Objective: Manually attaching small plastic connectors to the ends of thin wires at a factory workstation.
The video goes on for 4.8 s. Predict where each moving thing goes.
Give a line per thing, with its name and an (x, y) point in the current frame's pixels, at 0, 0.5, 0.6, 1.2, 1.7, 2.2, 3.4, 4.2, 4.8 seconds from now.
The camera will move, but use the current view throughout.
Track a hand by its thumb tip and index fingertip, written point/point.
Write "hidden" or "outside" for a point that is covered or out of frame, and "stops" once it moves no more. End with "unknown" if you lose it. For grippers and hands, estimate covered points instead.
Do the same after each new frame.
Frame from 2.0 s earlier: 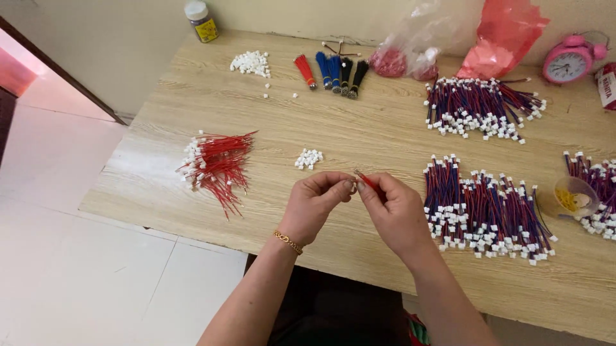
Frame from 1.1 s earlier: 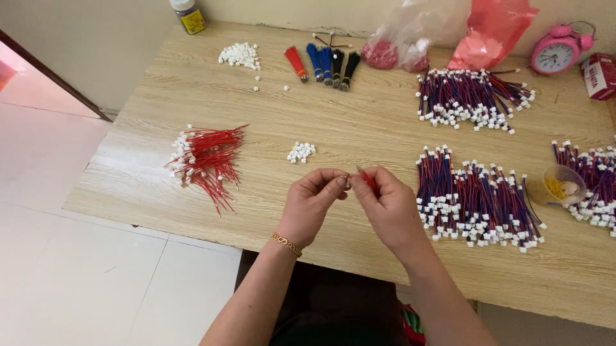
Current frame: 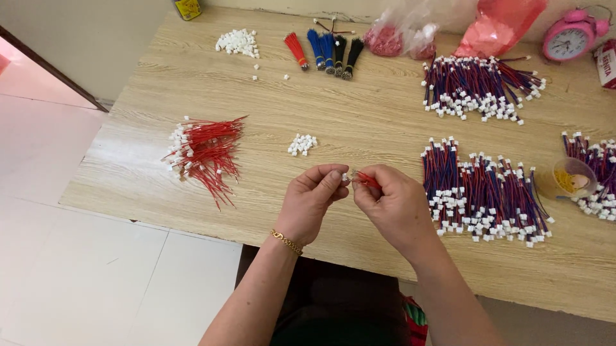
bundle of red wires: (368, 180) (354, 175) (364, 171) (356, 168) (353, 170) (358, 167) (366, 173) (382, 158) (354, 167)
small white connector: (346, 177) (334, 181) (320, 182) (314, 180) stops
small white connector: hidden hidden hidden hidden (343, 170) (345, 166) (345, 173) (311, 171) (310, 171)
left hand: (338, 172)/(345, 169) (331, 178)/(333, 174) (320, 178)/(322, 175) (306, 158)/(304, 154) (342, 173)/(344, 169) (341, 167)/(343, 165) (338, 171)/(343, 167) (312, 169)/(312, 164) (296, 153)/(293, 152)
right hand: (358, 184)/(357, 181) (349, 180)/(346, 181) (359, 175)/(353, 179) (359, 170)/(353, 172) (354, 174)/(352, 175) (358, 169)/(355, 169) (354, 178)/(360, 177) (372, 160)/(365, 167) (354, 171)/(349, 172)

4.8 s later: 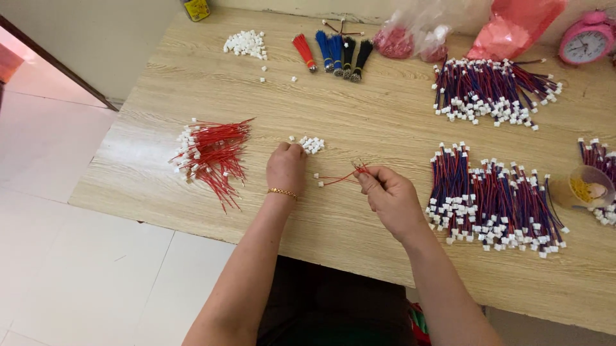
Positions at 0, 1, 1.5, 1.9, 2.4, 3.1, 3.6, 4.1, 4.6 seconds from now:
bundle of red wires: (363, 170) (373, 175) (377, 176) (378, 177) (375, 181) (354, 173) (368, 162) (367, 175) (367, 172)
small white connector: hidden (354, 177) (350, 171) (354, 174) (355, 174) (339, 173) stops
left hand: (303, 154)/(300, 153) (350, 173)/(353, 171) (343, 166)/(352, 164) (346, 170)/(353, 167) (347, 171)/(352, 169) (291, 150)/(283, 139) (306, 155)/(303, 152) (346, 172)/(348, 169) (347, 174)/(349, 175)
right hand: (363, 175)/(357, 176) (361, 180)/(362, 175) (365, 180)/(364, 182) (364, 181)/(367, 181) (364, 182)/(369, 182) (350, 180)/(350, 179) (362, 166)/(354, 164) (356, 178)/(355, 178) (361, 176)/(359, 179)

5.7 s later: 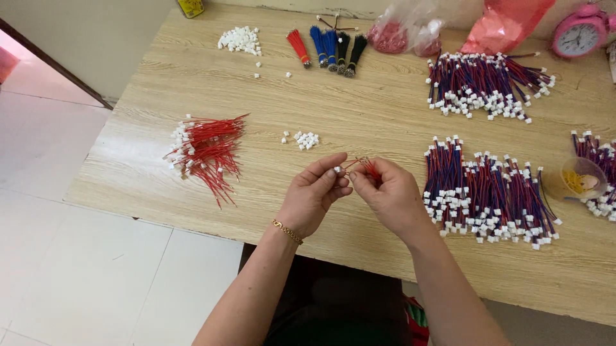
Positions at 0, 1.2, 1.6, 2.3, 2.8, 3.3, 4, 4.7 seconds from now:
bundle of red wires: (372, 171) (365, 176) (364, 176) (370, 163) (359, 164) (359, 172) (367, 171) (364, 170)
small white connector: (338, 169) (341, 170) (342, 171) (325, 166) (312, 163) stops
left hand: (335, 172)/(342, 158) (333, 171)/(339, 164) (334, 172)/(340, 165) (327, 170)/(326, 164) (288, 141)/(284, 141) (335, 171)/(338, 166) (332, 166)/(342, 162) (333, 164)/(338, 164)
right hand: (351, 174)/(351, 171) (350, 179)/(353, 179) (349, 179)/(354, 178) (365, 161)/(361, 164) (357, 169)/(353, 170) (353, 180)/(350, 180) (353, 176)/(353, 176) (353, 174)/(354, 176)

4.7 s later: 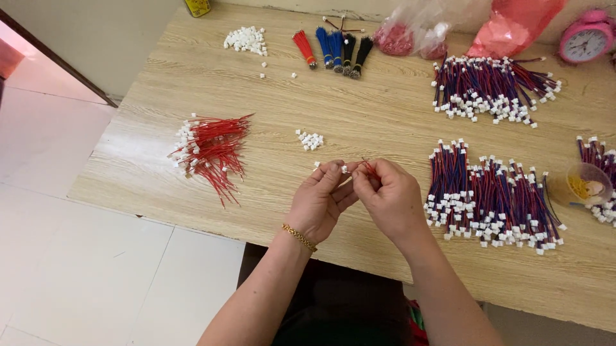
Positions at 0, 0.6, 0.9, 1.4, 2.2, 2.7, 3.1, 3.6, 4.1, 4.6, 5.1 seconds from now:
bundle of red wires: (369, 170) (362, 171) (365, 169) (359, 169) (355, 175) (365, 170) (373, 170) (375, 171) (368, 172) (359, 175) (379, 156)
small white connector: (344, 169) (345, 169) (336, 171) (321, 174) stops
small white connector: hidden hidden hidden hidden (348, 177) (345, 172) (344, 171) (346, 171) (348, 174) (344, 180) (337, 166)
left hand: (337, 164)/(342, 163) (338, 166)/(340, 164) (329, 163)/(330, 162) (300, 138)/(303, 133) (345, 175)/(347, 172) (336, 170)/(345, 166) (342, 174)/(345, 165) (345, 177)/(343, 167) (346, 179)/(345, 169) (345, 184)/(345, 173) (308, 150)/(303, 144)
right hand: (358, 174)/(358, 176) (351, 172)/(353, 173) (357, 171)/(356, 171) (356, 171)/(355, 175) (351, 175)/(350, 175) (353, 175)/(351, 171) (357, 171)/(356, 170) (359, 177)/(360, 177) (357, 177)/(360, 178) (350, 182)/(353, 181) (371, 162)/(370, 166)

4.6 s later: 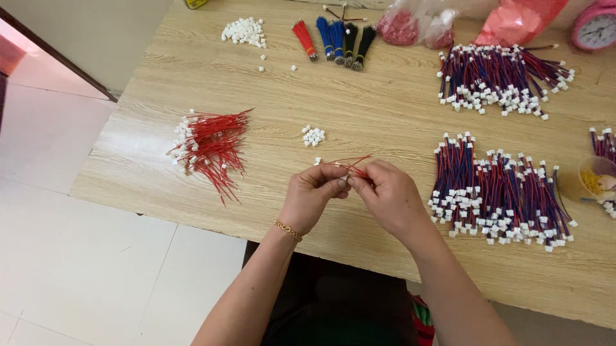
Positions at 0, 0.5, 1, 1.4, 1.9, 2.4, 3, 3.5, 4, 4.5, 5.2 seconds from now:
bundle of red wires: (359, 173) (380, 153) (364, 164) (360, 167) (372, 168) (366, 169) (364, 172) (366, 172) (356, 167) (352, 163) (358, 157)
small white connector: (345, 178) (336, 163) stops
small white connector: hidden hidden hidden (347, 169) (342, 166) (345, 167) (348, 169) (351, 170) (346, 169) (341, 169) (333, 169)
left hand: (345, 181)/(345, 170) (308, 146)/(303, 140) (304, 146)/(299, 143) (343, 167)/(344, 161) (335, 165)/(340, 158) (338, 171)/(340, 163) (342, 172)/(344, 164) (346, 173)/(346, 166) (343, 174)/(345, 165) (337, 163)/(338, 150) (302, 128)/(301, 125)
right hand: (350, 180)/(353, 180) (372, 159)/(371, 163) (360, 172)/(360, 169) (354, 170)/(353, 172) (355, 175)/(356, 170) (354, 176)/(355, 175) (357, 176)/(360, 175) (358, 176)/(362, 175) (348, 171)/(350, 174) (347, 169)/(349, 170) (357, 165)/(358, 159)

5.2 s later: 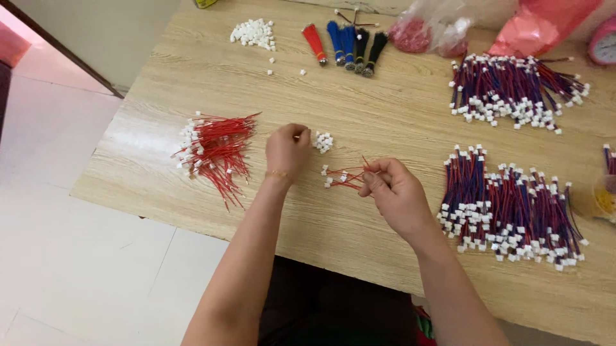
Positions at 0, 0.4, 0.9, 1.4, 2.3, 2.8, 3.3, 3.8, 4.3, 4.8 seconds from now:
bundle of red wires: (369, 167) (370, 174) (376, 179) (377, 182) (364, 177) (365, 179) (363, 183) stops
small white connector: hidden (362, 172) (353, 176) (354, 178) (340, 178) (340, 178) hidden hidden hidden hidden
left hand: (311, 134)/(310, 131) (358, 172)/(359, 164) (347, 170)/(358, 168) (348, 171)/(359, 170) (328, 156)/(320, 149) (323, 160)/(320, 153) (350, 176)/(351, 170) (344, 179)/(348, 169) stops
right hand: (368, 175)/(368, 169) (368, 181)/(371, 175) (366, 188)/(365, 188) (368, 189)/(369, 192) (359, 181)/(358, 181) (363, 183)/(365, 183) (362, 185)/(361, 173) (365, 185)/(362, 182) (361, 188)/(361, 190) (361, 191)/(362, 193)

